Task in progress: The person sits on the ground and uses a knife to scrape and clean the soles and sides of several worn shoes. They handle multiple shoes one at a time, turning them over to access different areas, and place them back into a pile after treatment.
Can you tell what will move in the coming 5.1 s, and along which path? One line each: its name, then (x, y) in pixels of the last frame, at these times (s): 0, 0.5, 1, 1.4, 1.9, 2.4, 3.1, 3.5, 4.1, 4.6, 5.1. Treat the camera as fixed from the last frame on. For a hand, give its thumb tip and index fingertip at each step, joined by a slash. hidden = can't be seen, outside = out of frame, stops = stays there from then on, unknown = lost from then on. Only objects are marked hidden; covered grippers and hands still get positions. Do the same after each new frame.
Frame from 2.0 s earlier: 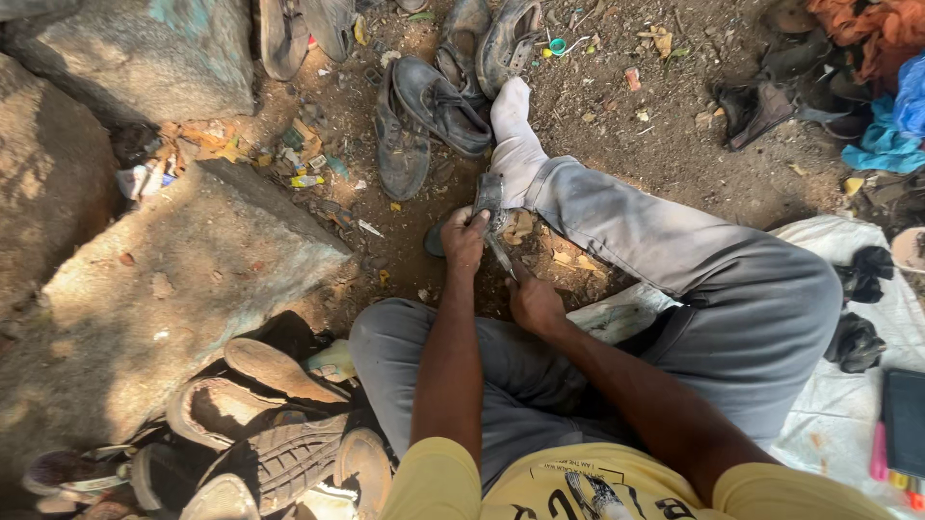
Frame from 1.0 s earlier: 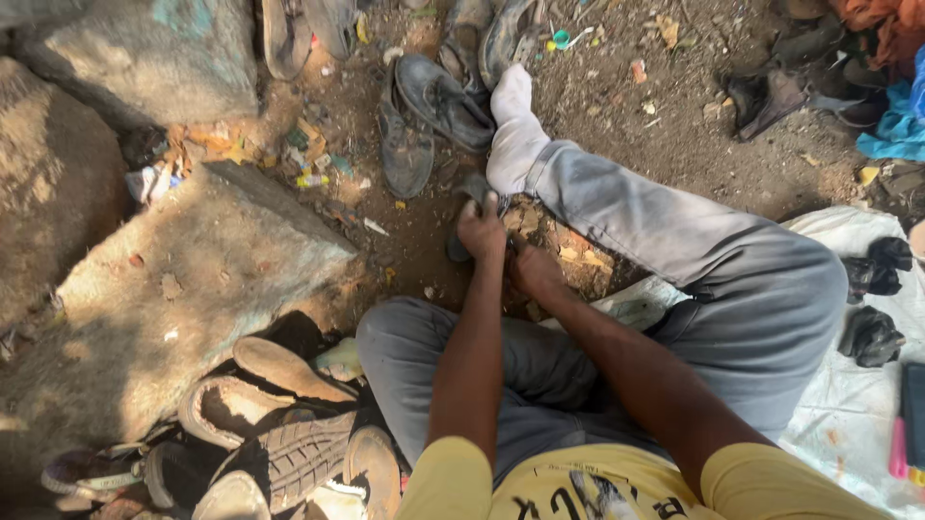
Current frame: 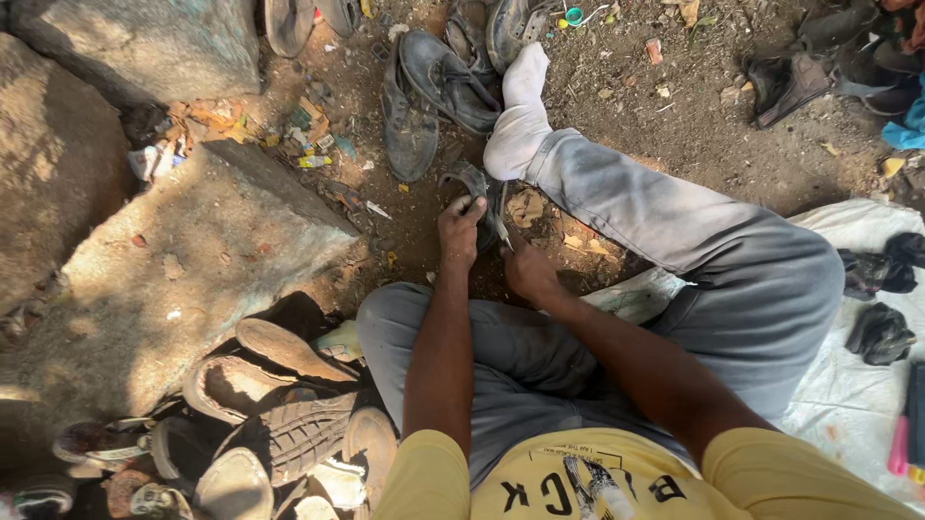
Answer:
knife: (504, 235) (508, 282) (508, 272) (532, 280) (480, 194) (486, 222) (542, 308) (515, 252) (506, 219) (536, 208) (533, 208)
dark shoe upper: (467, 182) (482, 196) (486, 207) (459, 208) (454, 204) (448, 214) (406, 245) (469, 204) hidden hidden hidden
black shoe sole: (494, 205) (502, 213) (511, 219) (501, 209) (501, 209) (501, 209) (501, 209) (501, 209) (501, 209) (499, 215) hidden
left hand: (481, 199)/(481, 198) (483, 200)/(484, 197) (469, 199)/(477, 200) (475, 211)/(445, 203) (477, 218)/(454, 211) (471, 223)/(446, 219) (432, 230)/(398, 233) (482, 217)/(462, 218) (718, 81)/(677, 8) (486, 226)/(500, 235) (372, 268)/(368, 241)
right hand: (504, 259)/(510, 241) (510, 303)/(514, 289) (501, 288)/(509, 272) (543, 306)/(548, 282) (497, 218)/(499, 198) (500, 247)/(502, 234) (568, 321)/(560, 295) (529, 270)/(525, 248) (534, 268)/(538, 256) (538, 230)/(547, 204) (536, 233)/(540, 208)

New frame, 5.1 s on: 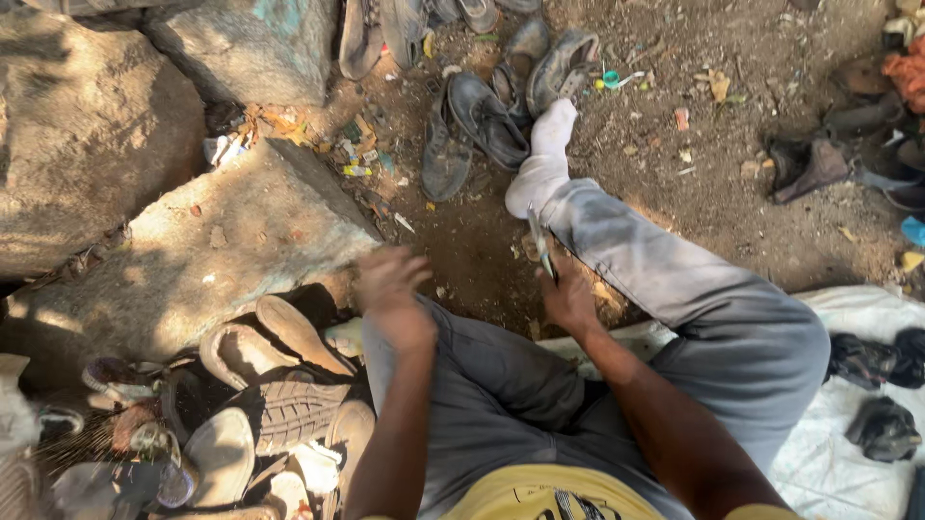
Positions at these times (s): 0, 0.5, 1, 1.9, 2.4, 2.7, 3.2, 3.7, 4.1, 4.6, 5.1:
knife: (542, 246) (549, 235) (544, 244) (503, 260) (509, 267) (508, 264) (508, 260) (507, 256) (510, 263) (510, 275) (499, 284)
worn black shoe: (487, 120) (470, 113) (491, 250) (501, 231) (504, 229) (501, 227) (506, 234) (506, 226) stops
left hand: (384, 273)/(385, 250) (517, 154)/(491, 144) (466, 283)/(463, 275) (489, 260)/(485, 256) (495, 262)/(489, 256) (493, 261)/(489, 261) (494, 251)/(488, 244) (488, 244)/(484, 235) (491, 246)/(486, 237) (494, 250)/(488, 239) (502, 255)/(496, 243)
right hand: (541, 269)/(548, 247) (547, 266)/(551, 249) (540, 272)/(545, 256) (524, 285)/(527, 277) (523, 292)/(525, 270) (511, 279)/(514, 263) (528, 323)/(536, 309) (528, 286)/(530, 269) (527, 287)/(530, 278) (519, 288)/(520, 284) (502, 296)/(505, 295)

